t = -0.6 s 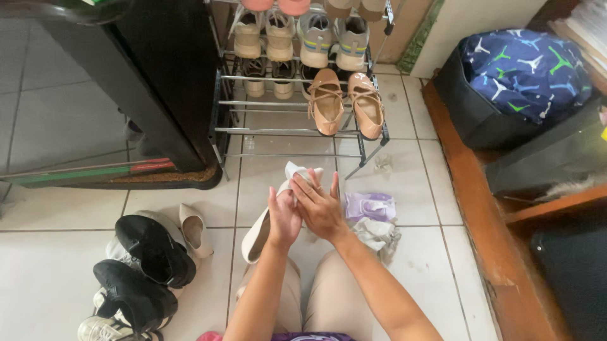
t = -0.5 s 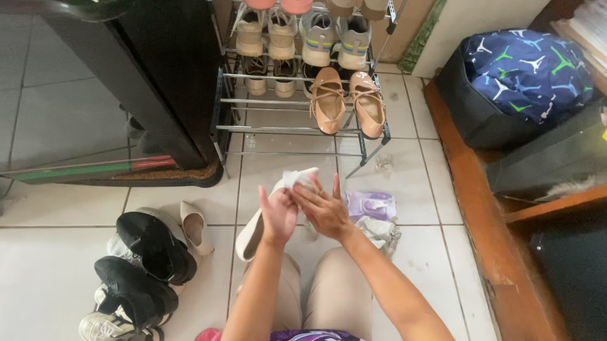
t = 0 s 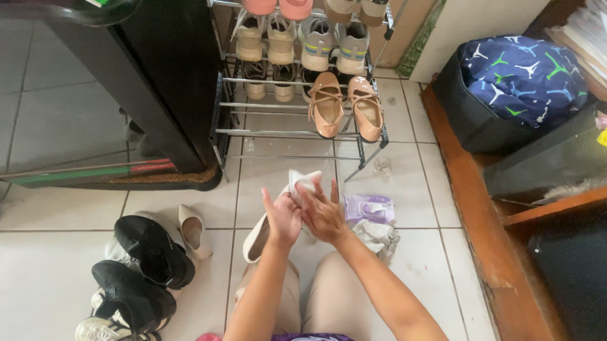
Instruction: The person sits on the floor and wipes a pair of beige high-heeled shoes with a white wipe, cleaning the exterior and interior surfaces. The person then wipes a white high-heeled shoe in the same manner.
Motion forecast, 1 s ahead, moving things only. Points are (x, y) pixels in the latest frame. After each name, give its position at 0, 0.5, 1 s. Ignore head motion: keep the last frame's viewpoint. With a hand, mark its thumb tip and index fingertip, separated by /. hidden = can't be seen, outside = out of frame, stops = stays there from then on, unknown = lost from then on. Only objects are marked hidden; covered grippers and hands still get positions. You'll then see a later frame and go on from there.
white high-heeled shoe with bow: (279, 207) (294, 198) (302, 199)
white wipe: (301, 182) (331, 183) (321, 201)
left hand: (260, 188)/(302, 180) (246, 193)/(292, 181) (255, 193)/(303, 184)
right hand: (303, 208)/(302, 185) (333, 197)/(334, 180) (324, 217)/(331, 194)

